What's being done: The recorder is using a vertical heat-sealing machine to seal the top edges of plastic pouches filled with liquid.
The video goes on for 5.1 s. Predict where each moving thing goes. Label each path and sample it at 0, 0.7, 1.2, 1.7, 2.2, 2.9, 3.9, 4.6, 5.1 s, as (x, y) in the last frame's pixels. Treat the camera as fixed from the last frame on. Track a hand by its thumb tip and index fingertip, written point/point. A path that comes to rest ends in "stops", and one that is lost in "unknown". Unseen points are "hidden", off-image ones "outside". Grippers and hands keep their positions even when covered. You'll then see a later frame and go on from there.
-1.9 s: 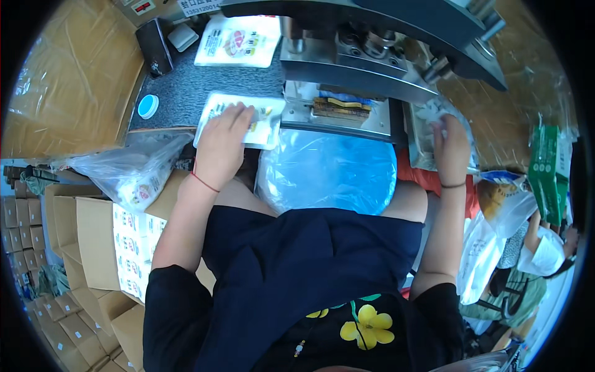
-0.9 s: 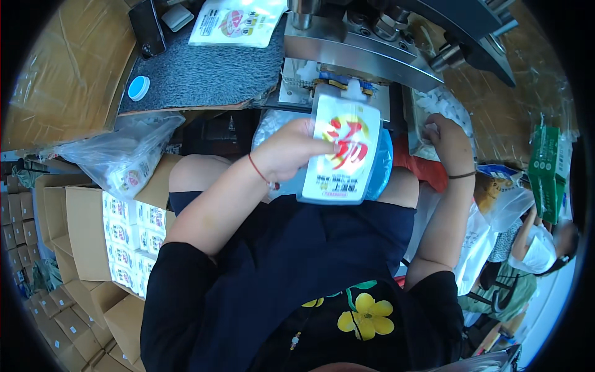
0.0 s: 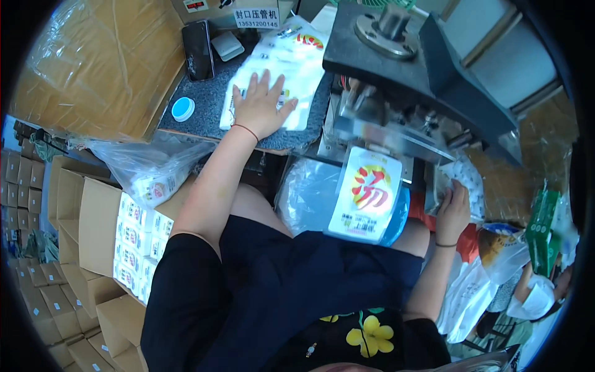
printed plastic pouch: (267, 107) (363, 207) (367, 196) (365, 181) (365, 181) hidden hidden hidden hidden
printed plastic pouch: hidden (272, 113) (272, 113) (269, 120) (366, 206) (366, 198) hidden hidden hidden
printed plastic pouch: hidden hidden hidden hidden (273, 109) (273, 109) (370, 233) (367, 198) (367, 198)
printed plastic pouch: hidden hidden hidden hidden hidden hidden (275, 117) (275, 117) (336, 186)
white plastic spout: (447, 186) (389, 179) (382, 149) hidden hidden hidden hidden hidden hidden
white plastic spout: hidden hidden hidden (449, 180) (400, 188) hidden hidden hidden hidden
left hand: (294, 104)/(279, 76) (357, 209)/(355, 210) (362, 199)/(371, 188) (281, 139)/(285, 113) (349, 215)/(346, 212) (364, 192)/(372, 182) (364, 227)/(364, 229) (334, 149)/(318, 130) (323, 188)/(321, 184)
right hand: (452, 189)/(455, 181) (402, 181)/(399, 176) (444, 181)/(449, 168) (450, 180)/(457, 173) (402, 194)/(403, 182) (441, 185)/(443, 169) (409, 194)/(406, 188) (445, 182)/(447, 174) (407, 193)/(409, 193)

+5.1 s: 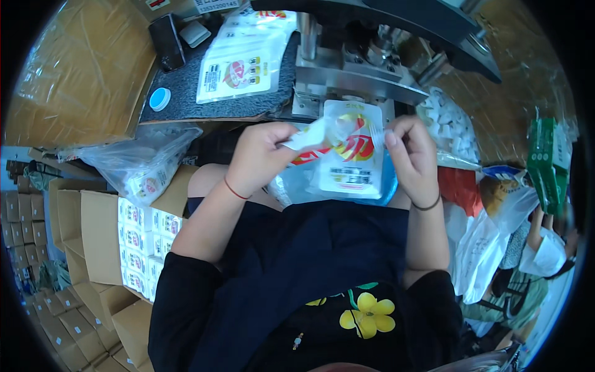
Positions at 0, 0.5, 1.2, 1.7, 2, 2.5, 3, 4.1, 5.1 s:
printed plastic pouch: (314, 141) (363, 194) (339, 146) (339, 146) (339, 146) hidden hidden hidden hidden
printed plastic pouch: (238, 74) (238, 74) (248, 98) (350, 169) (365, 190) (349, 148) (349, 148) hidden hidden
printed plastic pouch: hidden hidden hidden (237, 79) (237, 79) (237, 79) (316, 141) (348, 150) (321, 154)
printed plastic pouch: hidden hidden hidden hidden hidden hidden (237, 77) (237, 77) (361, 188)
white plastic spout: hidden hidden (443, 129) (368, 126) (390, 145) hidden hidden hidden hidden
left hand: (303, 147)/(301, 144) (360, 198)/(369, 189) (265, 122)/(267, 92) (347, 171)/(341, 171) (364, 194)/(374, 186) (292, 89)/(268, 76) (311, 146)/(309, 144) (347, 144)/(353, 132) (358, 187)/(365, 182)
right hand: (388, 136)/(391, 136) (414, 135)/(415, 132) (441, 137)/(444, 125) (378, 122)/(376, 122) (400, 132)/(394, 128) (434, 128)/(432, 118) (377, 135)/(379, 130) (430, 132)/(429, 119) (387, 143)/(379, 139)

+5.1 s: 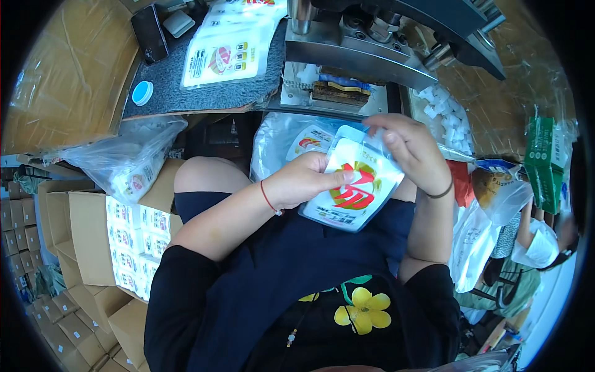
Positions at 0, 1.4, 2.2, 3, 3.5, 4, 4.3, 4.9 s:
printed plastic pouch: (353, 180) (310, 147) hidden hidden hidden hidden hidden hidden
printed plastic pouch: (224, 61) (357, 184) (335, 134) (335, 134) hidden hidden hidden hidden
printed plastic pouch: hidden (224, 57) (239, 83) (352, 167) (336, 137) (336, 137) (336, 137) hidden
printed plastic pouch: hidden hidden (226, 53) (226, 53) (221, 59) (320, 136) (356, 178) (334, 137)
white plastic spout: hidden hidden (424, 107) (368, 121) hidden hidden hidden hidden
white plastic spout: hidden hidden hidden hidden (424, 108) (384, 115) (378, 136) hidden
left hand: (350, 179)/(357, 174) (352, 181)/(360, 183) (251, 106)/(256, 85) (347, 175)/(356, 162) (245, 66)/(226, 42) (305, 146)/(300, 143) (355, 173)/(360, 176) (247, 62)/(233, 36)
right hand: (380, 134)/(372, 129) (387, 137)/(382, 136) (428, 114)/(430, 102) (417, 113)/(414, 95) (427, 118)/(426, 99) (380, 124)/(383, 107) (384, 128)/(374, 123) (422, 120)/(422, 105)

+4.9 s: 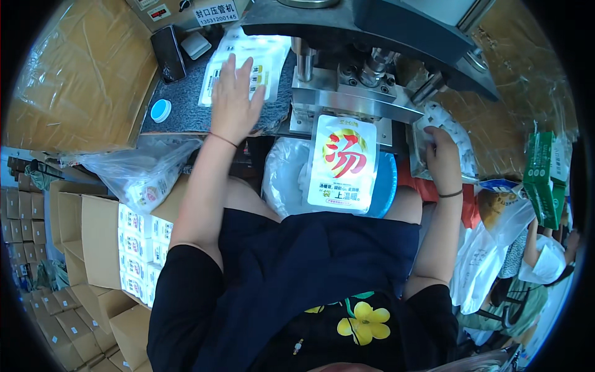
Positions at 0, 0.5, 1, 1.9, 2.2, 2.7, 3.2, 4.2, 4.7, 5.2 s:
printed plastic pouch: (240, 82) (317, 164) (350, 187) (339, 188) (339, 188) hidden hidden hidden hidden hidden
printed plastic pouch: hidden (240, 82) (240, 82) (333, 166) (353, 201) (349, 178) (348, 163) hidden hidden hidden
printed plastic pouch: hidden hidden hidden (241, 80) (241, 80) (241, 80) (236, 86) (348, 174) (344, 162) (344, 162)
printed plastic pouch: hidden hidden hidden hidden hidden hidden hidden (241, 74) (242, 79) (317, 160)
white plastic spout: (428, 137) (377, 144) (368, 139) hidden hidden hidden hidden hidden hidden hidden
white plastic spout: hidden hidden hidden (361, 140) (379, 160) (364, 129) hidden hidden hidden hidden
white plastic spout: hidden hidden hidden hidden hidden hidden (429, 137) (360, 122) (357, 124) (354, 126)
left hand: (262, 88)/(249, 62) (297, 168)/(304, 160) (347, 194)/(357, 182) (319, 175)/(315, 174) (352, 193)/(356, 197) (347, 185)/(356, 174) (266, 107)/(261, 80) (345, 178)/(356, 166) (265, 103)/(259, 79) (302, 168)/(304, 161)
right hand: (428, 144)/(427, 130) (379, 152)/(376, 144) (424, 136)/(427, 120) (368, 147)/(366, 142) (382, 155)/(381, 154) (423, 137)/(420, 124) (430, 142)/(433, 132) (432, 141)/(439, 122) (436, 142)/(439, 134) (446, 138)/(449, 128)

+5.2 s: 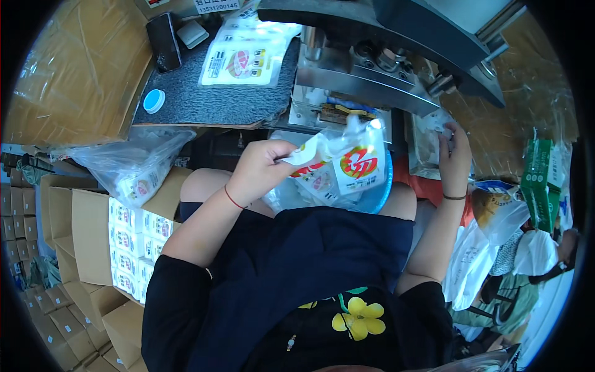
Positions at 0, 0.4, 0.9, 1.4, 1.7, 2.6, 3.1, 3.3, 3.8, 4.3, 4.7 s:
printed plastic pouch: (314, 154) (345, 174) (356, 209) (344, 160) (344, 160) hidden hidden hidden hidden hidden hidden
printed plastic pouch: (240, 63) (240, 63) (240, 63) (240, 63) (247, 76) (349, 179) (342, 161) (342, 161) hidden hidden hidden
printed plastic pouch: hidden hidden hidden hidden hidden (241, 64) (238, 66) (249, 116) (348, 191) (341, 159) (345, 153)
printed plastic pouch: hidden hidden hidden hidden hidden hidden hidden (242, 62) (242, 62) (242, 62) (257, 104)
white plastic spout: (443, 132) (430, 149) (385, 175) hidden hidden hidden hidden hidden hidden hidden hidden
white plastic spout: hidden hidden hidden hidden (430, 130) (366, 128) hidden hidden hidden hidden hidden
white plastic spout: hidden hidden hidden hidden hidden hidden hidden (454, 136) (380, 151) hidden hidden
left hand: (299, 162)/(301, 155) (333, 179)/(331, 176) (353, 200)/(357, 204) (336, 145)/(339, 132) (259, 98)/(258, 75) (345, 189)/(356, 179) (265, 92)/(259, 63) (262, 128)/(265, 113) (347, 186)/(350, 188) (333, 141)/(335, 131) (267, 125)/(275, 99)
right hand: (444, 138)/(448, 127) (421, 149)/(426, 140) (375, 182)/(386, 169) (422, 134)/(424, 123) (431, 132)/(433, 123) (428, 140)/(428, 130) (432, 163)/(433, 160) (446, 147)/(446, 143) (386, 150)/(379, 143) (425, 157)/(428, 157) (443, 150)/(440, 146)

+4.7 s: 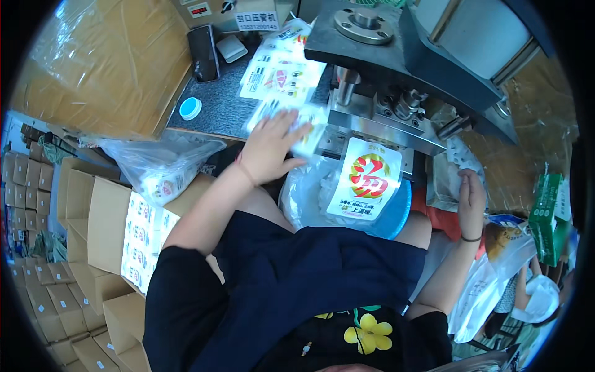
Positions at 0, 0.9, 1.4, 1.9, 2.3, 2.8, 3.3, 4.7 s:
printed plastic pouch: (286, 125) (366, 195) (364, 185) (364, 185) hidden hidden hidden hidden
printed plastic pouch: (278, 80) (278, 80) (270, 84) (355, 191) (363, 215) (367, 178) (367, 178) hidden
printed plastic pouch: hidden hidden hidden (278, 76) (278, 76) (276, 73) (317, 162) (365, 181)
stack of printed pouches: (285, 58) (285, 58) (285, 58) (285, 58) (285, 58) (285, 58) (285, 58) (280, 77)
white plastic spout: hidden hidden (454, 151) (391, 165) (393, 176) hidden hidden hidden
left hand: (294, 145)/(303, 122) (363, 198)/(374, 188) (291, 111)/(291, 88) (342, 188)/(337, 188) (362, 218)/(370, 212) (309, 93)/(304, 73) (302, 169)/(309, 163) (298, 89)/(294, 68)
right hand: (459, 180)/(456, 176) (446, 162)/(449, 148) (454, 162)/(459, 150) (398, 171)/(398, 163) (430, 163)/(430, 153) (441, 163)/(446, 152) (415, 181)/(412, 172) (449, 179)/(448, 173)

